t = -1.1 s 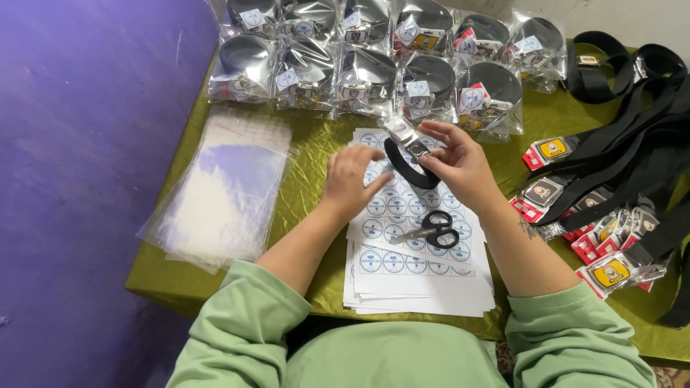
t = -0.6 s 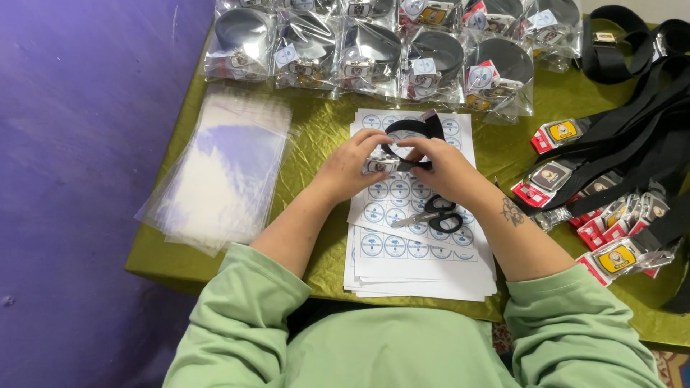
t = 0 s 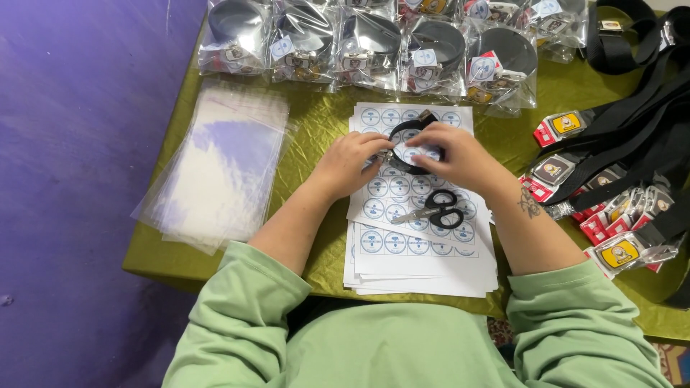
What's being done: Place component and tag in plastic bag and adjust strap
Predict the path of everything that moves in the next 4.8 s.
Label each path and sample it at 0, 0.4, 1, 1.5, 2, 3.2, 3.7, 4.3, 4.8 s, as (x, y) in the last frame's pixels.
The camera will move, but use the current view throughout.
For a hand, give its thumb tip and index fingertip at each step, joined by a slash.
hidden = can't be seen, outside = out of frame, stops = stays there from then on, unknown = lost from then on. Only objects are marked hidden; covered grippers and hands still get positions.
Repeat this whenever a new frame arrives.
coiled black belt with silver buckle: (411, 147) (412, 147) (410, 137) (418, 146) (433, 149) (410, 148) (406, 142) stops
left hand: (379, 162)/(391, 146) (380, 162)/(391, 147) (377, 161)/(388, 143) (384, 167)/(394, 149) (358, 153)/(368, 147) (375, 159)/(392, 141) (384, 166)/(396, 142) (387, 172)/(395, 137) (387, 162)/(385, 125)
right hand: (411, 159)/(408, 147) (430, 139)/(423, 135) (408, 229)/(399, 205) (434, 156)/(439, 127) (463, 150)/(455, 133) (428, 172)/(416, 168) (411, 168)/(408, 158) (422, 159)/(419, 155) (415, 157)/(422, 151)

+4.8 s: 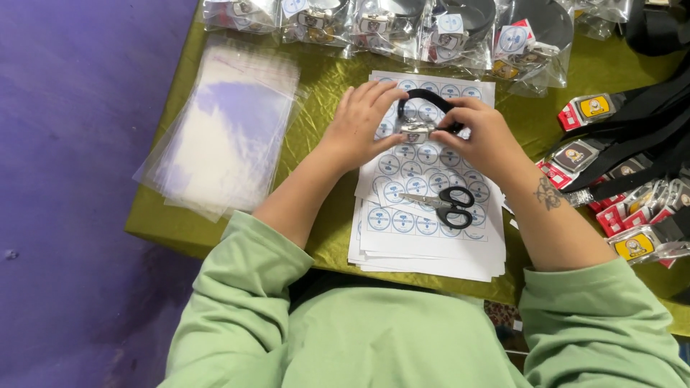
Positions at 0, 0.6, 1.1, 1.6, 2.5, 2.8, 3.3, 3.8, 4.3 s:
coiled black belt with silver buckle: (427, 114) (448, 119) (450, 115) (471, 103) (460, 121) (457, 124) (467, 116) (478, 105) (511, 85)
clear plastic bag: (221, 127) (216, 130) (293, 110) (346, 125) (357, 115) (359, 114) (360, 115) (370, 109) (402, 100)
left hand: (403, 138)/(405, 97) (251, 103)/(224, 81) (323, 98)/(311, 55) (416, 146)/(407, 122) (432, 141)/(407, 115) (394, 130)/(408, 108) (383, 129)/(400, 120) (399, 136)/(400, 105) (425, 116)/(446, 99)
right hand: (434, 134)/(442, 128) (454, 139)/(460, 139) (455, 137)/(462, 137) (472, 126)/(483, 123) (462, 145)/(471, 139) (460, 145)/(472, 142) (471, 135)/(482, 136) (482, 126)/(495, 127) (509, 114)/(521, 118)

